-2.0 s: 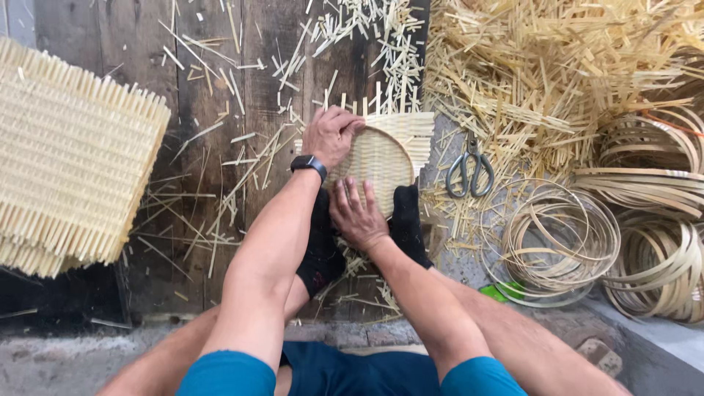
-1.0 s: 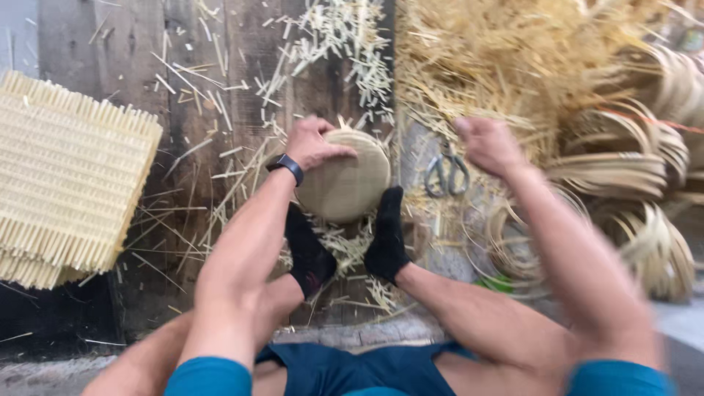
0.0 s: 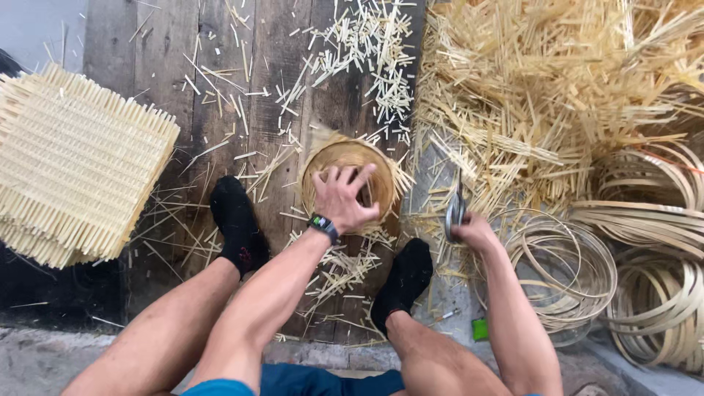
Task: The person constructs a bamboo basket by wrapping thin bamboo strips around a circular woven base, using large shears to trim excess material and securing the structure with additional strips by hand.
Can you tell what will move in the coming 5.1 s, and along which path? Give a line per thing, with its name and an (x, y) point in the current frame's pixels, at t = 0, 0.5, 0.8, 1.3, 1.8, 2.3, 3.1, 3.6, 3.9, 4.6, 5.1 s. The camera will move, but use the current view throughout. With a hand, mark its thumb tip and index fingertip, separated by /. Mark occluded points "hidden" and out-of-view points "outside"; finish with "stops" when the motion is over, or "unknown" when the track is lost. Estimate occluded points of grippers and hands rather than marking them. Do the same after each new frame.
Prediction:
large metal shears: (456, 204) (457, 194) (420, 208) (412, 191) (424, 190) (418, 198) (419, 196) (417, 195) stops
round wooden mold with handle: (350, 183) (354, 195) (359, 196) (363, 197) (360, 204) (349, 191) (361, 204) stops
round woven bamboo basket: (350, 183) (353, 195) (358, 197) (362, 197) (361, 202) (349, 190) (361, 203) stops
left hand: (376, 204)/(369, 162) (366, 227)/(364, 174) (383, 215)/(346, 172) (377, 219)/(353, 169) (364, 227)/(373, 173) (374, 212)/(343, 165) (362, 224)/(353, 165) (358, 206)/(311, 150) (375, 214)/(320, 175) (373, 225)/(353, 173) (363, 236)/(375, 179)
right hand: (449, 227)/(458, 222) (432, 215)/(434, 222) (418, 228)/(443, 213) (420, 199)/(440, 193) (439, 198)/(446, 193) (426, 216)/(424, 206) (421, 200)/(442, 190) (425, 209)/(436, 191) (425, 200)/(432, 180) (418, 202)/(441, 180) (431, 198)/(440, 192)

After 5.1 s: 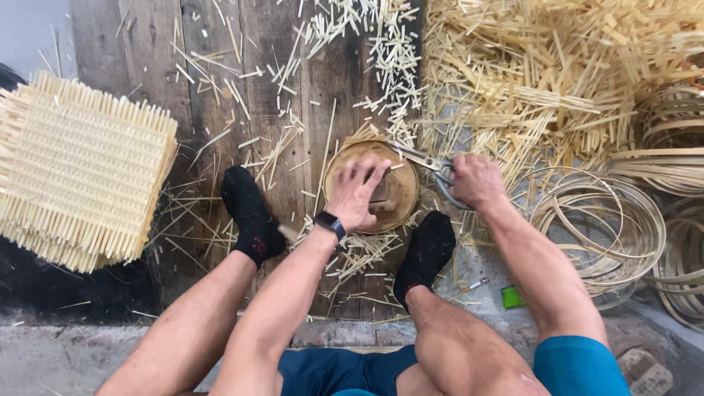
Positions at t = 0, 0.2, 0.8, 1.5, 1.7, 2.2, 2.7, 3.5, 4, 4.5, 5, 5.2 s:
large metal shears: (433, 165) (436, 163) (426, 161) (434, 156) (419, 160) (493, 153) stops
round wooden mold with handle: (372, 186) (368, 184) (372, 184) (364, 187) (366, 187) (375, 196) (375, 196) (371, 177) (385, 168) (404, 191) (415, 184) (395, 164)
round woven bamboo basket: (372, 186) (364, 169) (359, 186) (348, 177) (350, 169) (374, 180) (377, 189) (331, 202) (436, 203) (378, 201) outside outside
left hand: (379, 219)/(386, 157) (396, 202)/(364, 150) (380, 206)/(368, 150) (355, 205)/(388, 168) (354, 210)/(393, 175) (356, 139)/(353, 140) (375, 149)/(370, 153) (351, 214)/(356, 210) (349, 199)/(336, 168) (321, 163)/(331, 161) (295, 129)/(287, 117) (259, 134)/(226, 108)
right hand: (451, 171)/(461, 164) (445, 179)/(467, 167) (438, 172)/(459, 160) (443, 171)/(462, 167) (438, 171)/(447, 158) (432, 185)/(443, 174) (416, 186)/(425, 186) (406, 207)/(401, 207) (403, 197)/(430, 168) (421, 204)/(417, 180) (446, 203)/(432, 174) (427, 171)/(420, 161)

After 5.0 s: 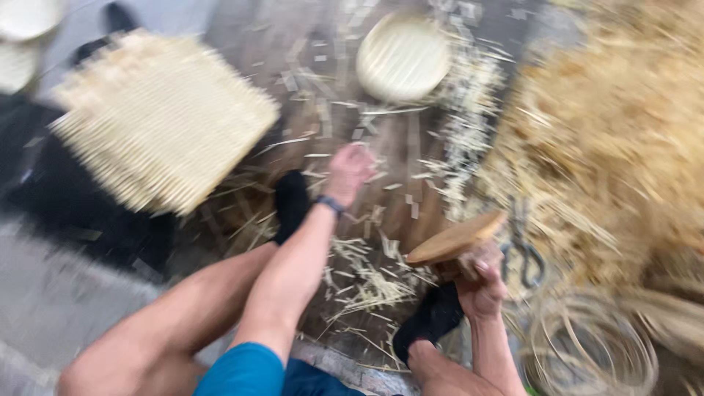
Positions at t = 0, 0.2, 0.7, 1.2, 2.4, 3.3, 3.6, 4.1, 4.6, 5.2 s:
round wooden mold with handle: (458, 242) (442, 219) (467, 227) hidden hidden hidden hidden hidden hidden hidden
woven bamboo mat: (174, 119) (174, 119) (185, 118) (404, 214) (418, 218) stops
thin bamboo hoop: hidden hidden hidden hidden hidden (458, 246) (457, 250) (438, 242) (419, 223) (417, 220)
left hand: (366, 158)/(362, 146) (340, 150)/(327, 119) (235, 147)/(222, 117) (394, 261)/(413, 248) (383, 184)/(361, 153) (416, 182)/(409, 199) (409, 193)/(406, 211) (380, 188)/(381, 207) (374, 199)/(376, 190) (375, 204)/(369, 199)
right hand: (482, 267)/(474, 239) (469, 236)/(465, 225) (485, 255)/(497, 239) (488, 253)/(463, 244) (571, 280)/(572, 275) (539, 238)/(530, 265) (530, 231)/(528, 256) (519, 265)/(511, 257) (465, 239)/(472, 235) (464, 234)/(471, 232)

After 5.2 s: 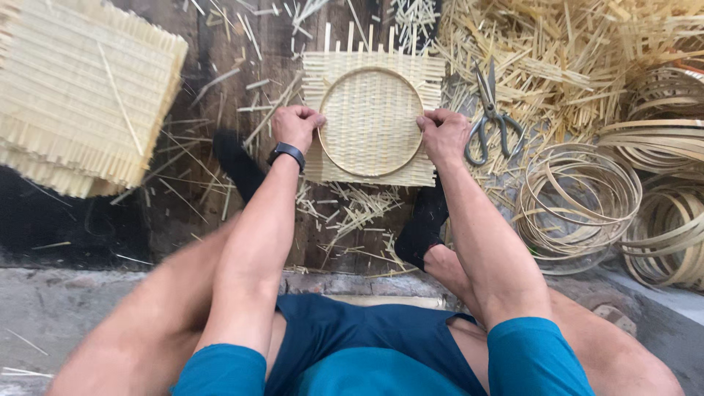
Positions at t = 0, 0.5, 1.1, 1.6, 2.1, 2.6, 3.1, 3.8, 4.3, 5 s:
large metal shears: (492, 117) (492, 117) (492, 117) (492, 117) (492, 117) (492, 117) (492, 117) (468, 144) (429, 125) (444, 118)
woven bamboo mat: (372, 118) (372, 118) (372, 118) (380, 116) (371, 133) (373, 127) (372, 135) (367, 135) (368, 134) (379, 134)
thin bamboo hoop: (371, 122) (372, 125) (369, 126) (379, 127) (371, 134) (373, 128) (369, 136) (365, 137) (368, 137) (378, 136)
left hand: (323, 120)/(315, 117) (322, 120)/(317, 120) (321, 122)/(316, 119) (373, 78)/(374, 69) (365, 79)/(365, 90) (372, 76)/(366, 72) (338, 172)/(358, 163) (393, 164)/(374, 111) (395, 154)/(367, 104) (381, 167)/(401, 119)
right hand: (421, 119)/(428, 115) (419, 121)/(426, 117) (420, 121)/(426, 115) (348, 172)/(344, 135) (383, 83)/(385, 88) (457, 65)/(439, 71) (476, 162)/(484, 155) (456, 175)/(469, 167) (425, 152)/(449, 137) (446, 139)/(462, 129)

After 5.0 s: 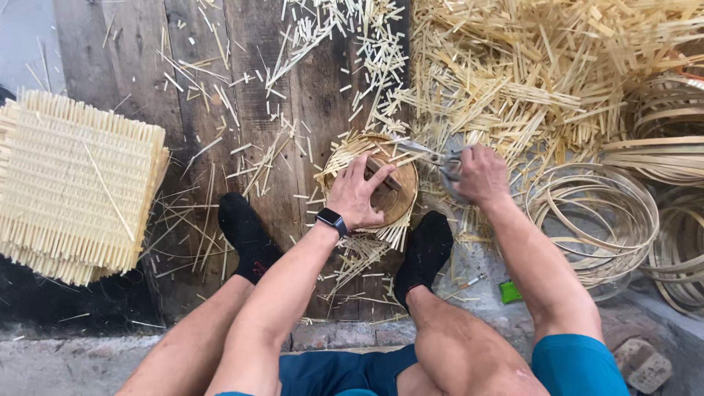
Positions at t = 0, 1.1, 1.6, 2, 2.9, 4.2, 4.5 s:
large metal shears: (438, 161) (435, 158) (437, 165) (425, 159) (435, 167) (422, 153) (399, 160)
round wooden mold with handle: (372, 183) (367, 182) (365, 181) (364, 182) (362, 189) (353, 190) (352, 193)
woven bamboo mat: (371, 183) (367, 180) (365, 181) (364, 182) (362, 188) (353, 190) (352, 192)
thin bamboo hoop: (372, 183) (367, 181) (365, 181) (364, 182) (362, 188) (353, 190) (352, 192)
left hand: (379, 212)/(392, 165) (380, 209)/(397, 178) (397, 197)/(347, 151) (387, 199)/(362, 156) (372, 220)/(386, 174) (369, 216)/(379, 188) (365, 225)/(375, 207)
right hand: (451, 170)/(468, 156) (448, 161)/(462, 152) (456, 168)/(462, 158) (453, 169)/(457, 160) (450, 171)/(457, 165) (444, 177)/(444, 158) (419, 173)/(433, 160)

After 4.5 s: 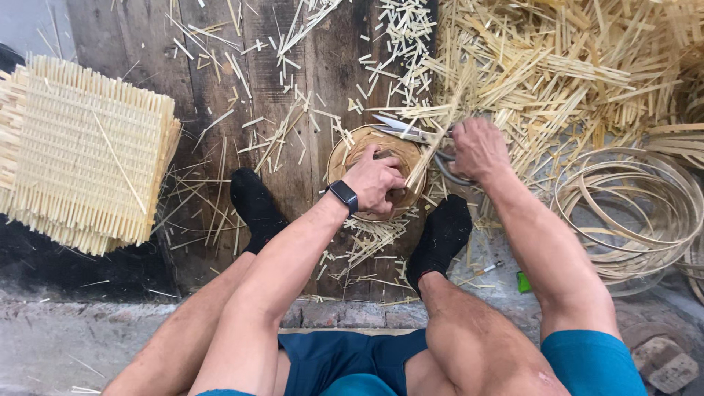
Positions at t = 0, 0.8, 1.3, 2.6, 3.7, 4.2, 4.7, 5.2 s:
large metal shears: (429, 140) (520, 127) stops
round wooden mold with handle: (376, 172) (392, 172) (392, 172) (393, 146) (442, 162) (411, 165) (389, 141) (385, 134)
woven bamboo mat: (376, 172) (393, 169) (391, 174) (393, 146) (363, 177) hidden hidden hidden
thin bamboo hoop: (376, 172) (393, 169) (391, 174) (393, 146) (363, 177) hidden hidden hidden
left hand: (388, 207)/(400, 188) (396, 118)/(389, 116) (376, 113)/(369, 108) (371, 191)/(377, 188) (322, 188)/(325, 196) (388, 129)/(390, 148) (236, 129)/(212, 101) (180, 153)/(135, 141)
right hand: (449, 154)/(467, 140) (434, 167)/(438, 164) (436, 170)/(440, 170) (423, 182)/(421, 181) (435, 195)/(473, 147) (440, 186)/(438, 145) (428, 163)/(424, 150) (443, 165)/(433, 162)

